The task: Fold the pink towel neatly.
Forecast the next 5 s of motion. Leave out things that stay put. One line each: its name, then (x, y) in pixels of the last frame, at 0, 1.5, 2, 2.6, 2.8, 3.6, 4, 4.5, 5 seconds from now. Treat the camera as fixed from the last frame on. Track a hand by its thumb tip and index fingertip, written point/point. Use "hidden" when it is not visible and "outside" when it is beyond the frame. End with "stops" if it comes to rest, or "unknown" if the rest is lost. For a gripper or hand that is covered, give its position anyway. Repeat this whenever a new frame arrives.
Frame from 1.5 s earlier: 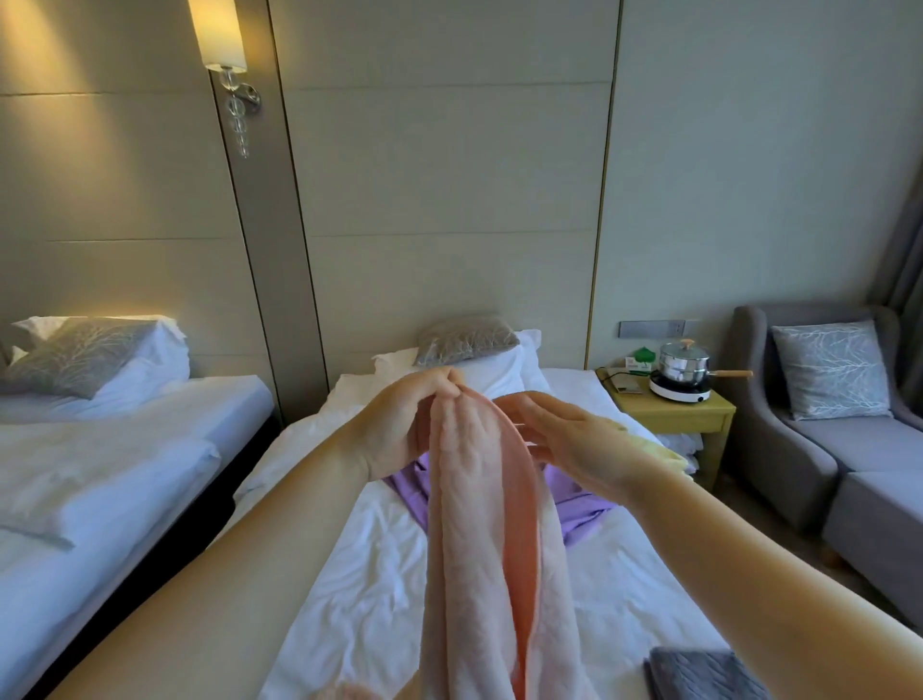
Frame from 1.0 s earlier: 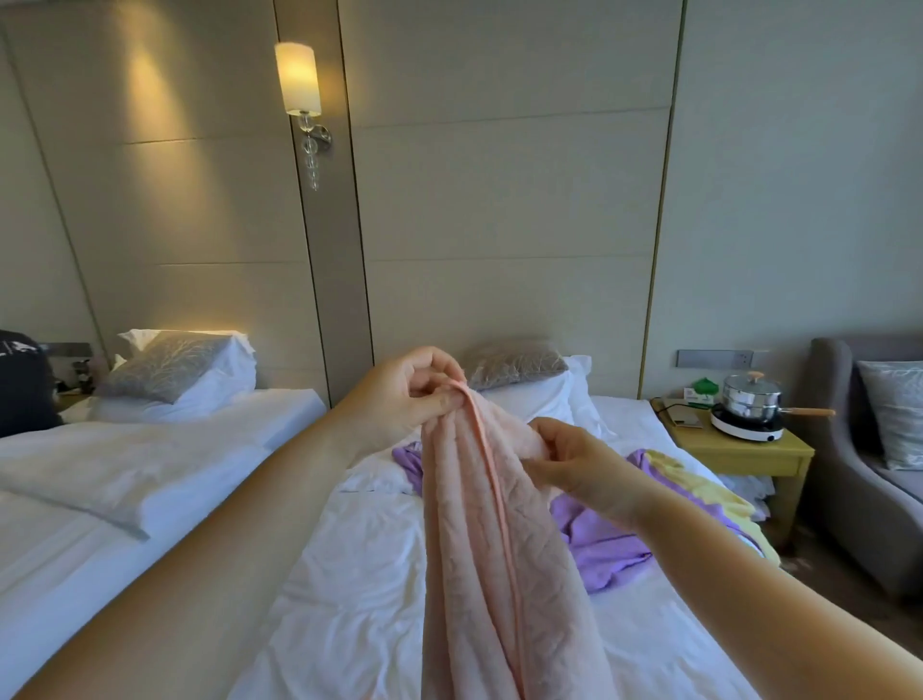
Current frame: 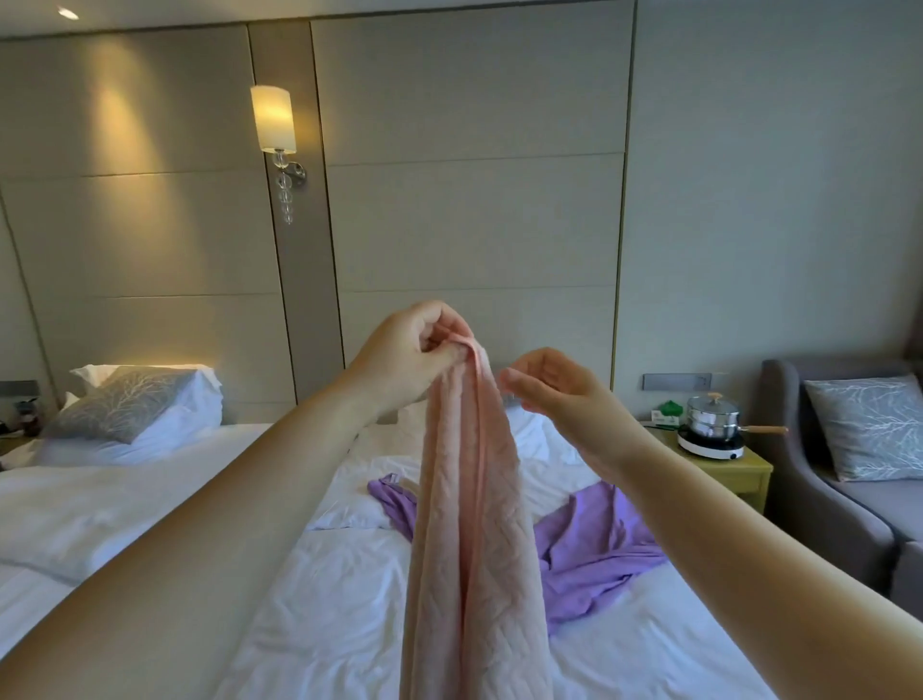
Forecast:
pink towel: (473, 534) (458, 525) (458, 528) (463, 539) (477, 567) (463, 535) (457, 548) (515, 595) (491, 570)
left hand: (459, 346)/(468, 339) (423, 363)/(437, 368) (421, 354)/(437, 374) (386, 358)/(390, 367) (480, 422)/(489, 404) (452, 357)/(453, 365) (376, 399)/(381, 399) (529, 456)/(520, 471) (467, 400)/(483, 404)
right hand: (498, 374)/(510, 383) (492, 466)/(474, 458) (494, 472)/(486, 461) (536, 455)/(511, 457) (498, 442)/(483, 438) (561, 498)/(556, 497) (558, 455)/(537, 456) (536, 477)/(538, 482) (563, 493)/(557, 507)

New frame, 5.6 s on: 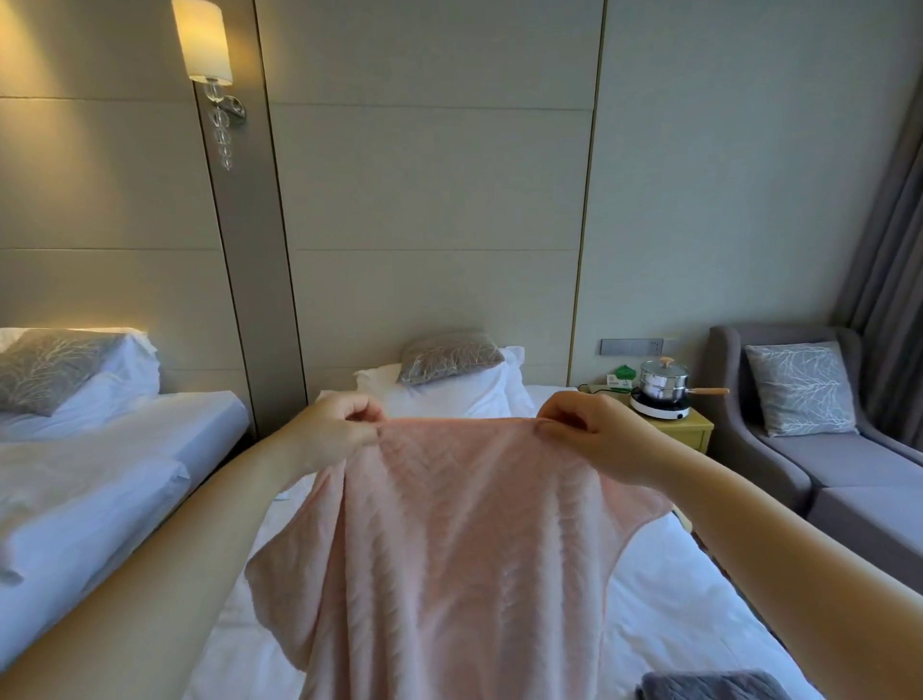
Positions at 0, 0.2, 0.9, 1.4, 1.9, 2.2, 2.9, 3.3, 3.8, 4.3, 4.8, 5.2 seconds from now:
pink towel: (461, 556) (499, 591) (491, 573) (481, 569) (479, 565) (456, 565) (420, 506) (417, 498) (429, 525) (471, 593) (446, 512) (422, 522)
left hand: (398, 437)/(392, 430) (493, 475)/(484, 444) (445, 483)/(443, 482) (484, 418)/(474, 430) (488, 406)/(479, 407) (483, 401)/(481, 403) (378, 283)/(392, 285) (376, 268)/(392, 269) (308, 345)/(337, 328) (496, 442)/(467, 450) (382, 276)/(375, 284) (347, 301)/(359, 290)
right hand: (536, 423)/(537, 433) (504, 437)/(498, 448) (559, 436)/(547, 428) (532, 457)/(523, 459) (504, 433)/(504, 420) (505, 424)/(505, 417) (493, 482)/(494, 453) (470, 496)/(485, 498) (515, 414)/(514, 412) (504, 437)/(517, 422) (508, 481)/(500, 445) (504, 514)/(527, 506)

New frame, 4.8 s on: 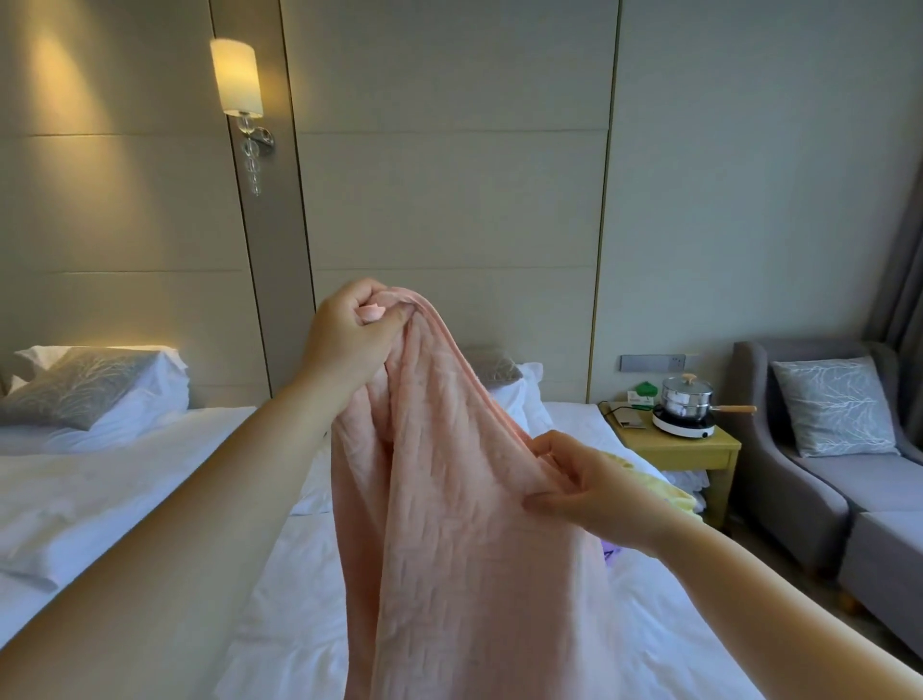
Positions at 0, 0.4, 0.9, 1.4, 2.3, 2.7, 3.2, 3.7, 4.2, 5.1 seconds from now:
pink towel: (464, 527) (441, 536) (483, 598) (476, 563) (467, 560) (473, 595) (466, 534) (452, 532) (448, 534) (474, 580)
left hand: (404, 299)/(397, 306) (371, 322)/(382, 311) (511, 498)/(511, 436) (477, 408)/(473, 417) (401, 410)/(395, 419) (501, 457)/(496, 423) (435, 341)/(448, 347) (414, 320)/(427, 313) (368, 326)/(380, 305) (496, 421)/(486, 409)
right hand: (525, 497)/(517, 461) (522, 530)/(544, 522) (513, 466)/(499, 463) (544, 507)/(561, 496) (556, 442)/(565, 431) (505, 443)/(504, 421) (531, 464)/(534, 460) (486, 506)/(511, 508) (520, 496)/(524, 491) (518, 492)/(531, 470)

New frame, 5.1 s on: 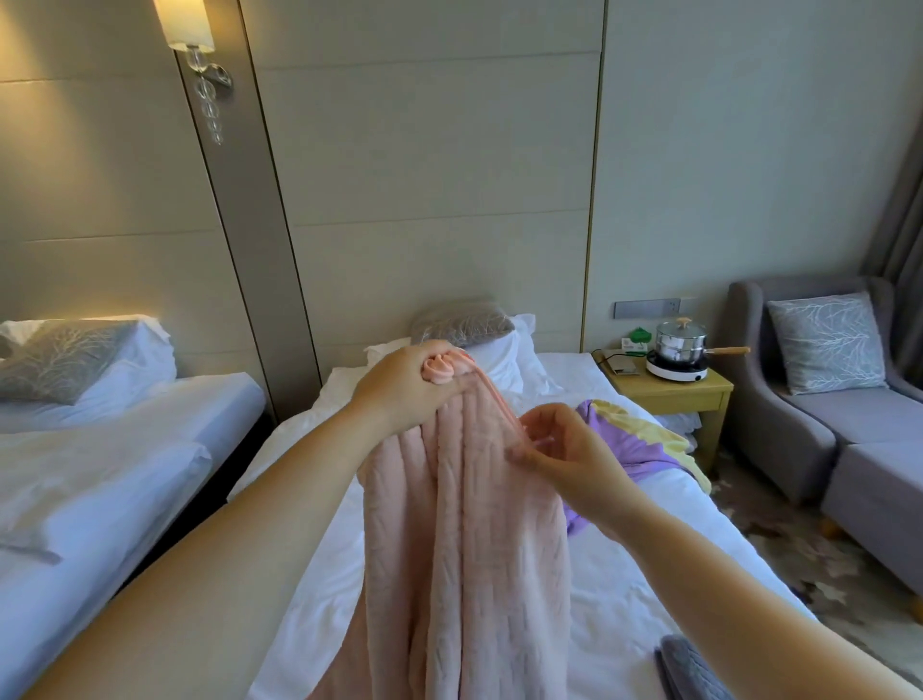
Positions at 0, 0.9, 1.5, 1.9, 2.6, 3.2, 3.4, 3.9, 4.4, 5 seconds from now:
pink towel: (461, 541) (425, 510) (431, 519) (466, 577) (432, 565) (413, 531) (435, 573) (419, 522) (437, 536) (443, 550)
left hand: (479, 376)/(469, 362) (329, 309)/(318, 314) (372, 325)/(368, 322) (454, 402)/(453, 370) (436, 352)/(420, 349) (357, 311)/(344, 317) (450, 400)/(440, 357) (349, 327)/(358, 332) (263, 361)/(265, 368) (416, 402)/(434, 394)
right hand: (505, 449)/(519, 425) (583, 484)/(584, 483) (590, 521)/(598, 538) (497, 393)/(501, 379) (472, 464)/(468, 447) (477, 394)/(480, 402) (434, 395)/(438, 400) (494, 465)/(526, 467) (544, 426)/(549, 438) (479, 399)/(472, 389)

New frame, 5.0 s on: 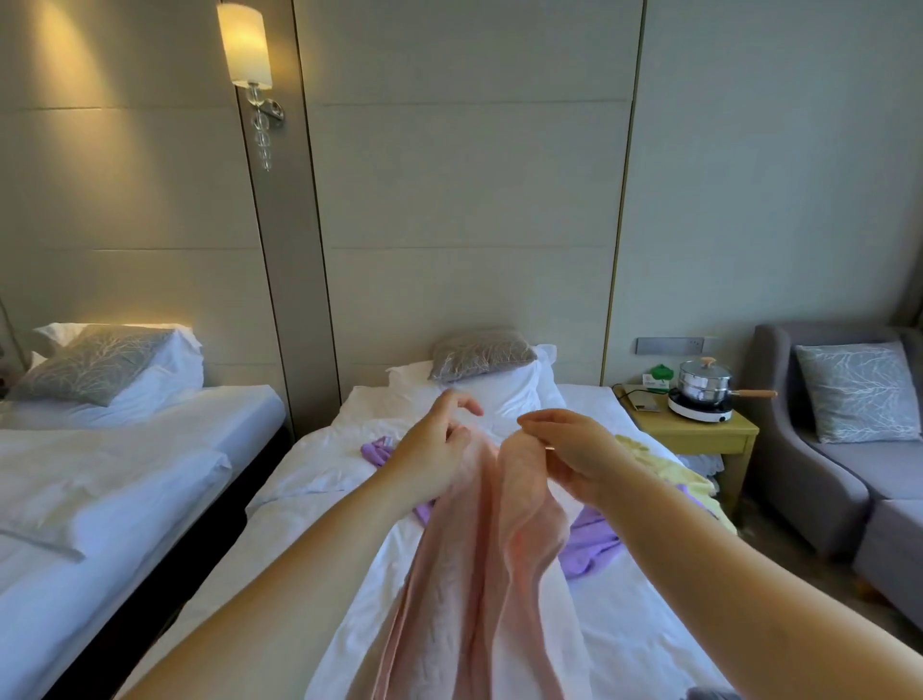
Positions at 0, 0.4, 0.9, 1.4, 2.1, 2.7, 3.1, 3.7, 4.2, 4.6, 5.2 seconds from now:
pink towel: (483, 577) (497, 575) (498, 554) (464, 471) (482, 468) (496, 466) (511, 468) (498, 476) (493, 406) (484, 361) (462, 682)
left hand: (462, 427)/(480, 421) (495, 436)/(481, 445) (496, 411)/(496, 413) (420, 292)/(439, 287) (340, 303)/(354, 300) (364, 323)/(371, 326) (376, 318)/(377, 314) (381, 327)/(391, 326) (401, 290)/(408, 289) (387, 277)/(398, 270) (327, 654)/(336, 648)
right hand: (522, 429)/(515, 419) (526, 420)/(521, 393) (522, 393)/(511, 399) (545, 450)/(546, 445) (598, 322)/(597, 318) (636, 307)/(615, 311) (635, 326)/(643, 321) (623, 346)/(625, 338) (584, 300)/(588, 294) (589, 286)/(593, 285) outside

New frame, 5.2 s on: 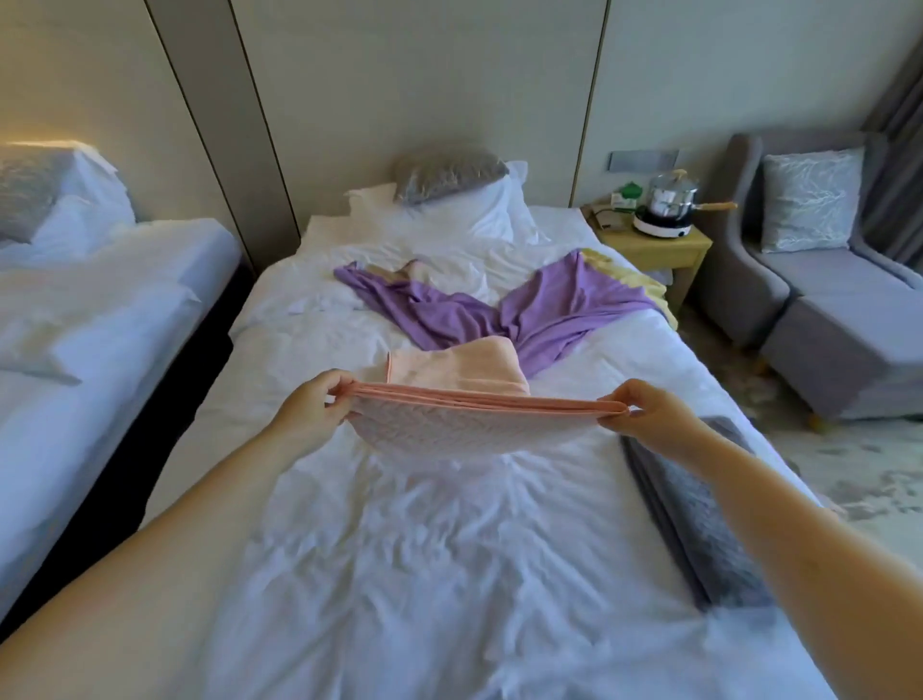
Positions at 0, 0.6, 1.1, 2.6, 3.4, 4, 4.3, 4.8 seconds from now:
pink towel: (469, 404) (484, 614) (482, 621) (472, 535) (466, 478) (466, 469) (467, 476) (464, 458)
left hand: (352, 397)/(359, 392) outside outside (422, 514)/(417, 501) (412, 392)/(404, 399) (408, 406)/(403, 407) (402, 404)/(397, 411) (392, 381)/(389, 382)
right hand: (601, 424)/(607, 414) outside outside (523, 502)/(530, 491) (501, 399)/(504, 391) (517, 397)/(519, 385) (522, 394)/(517, 391) (511, 372)/(527, 367)

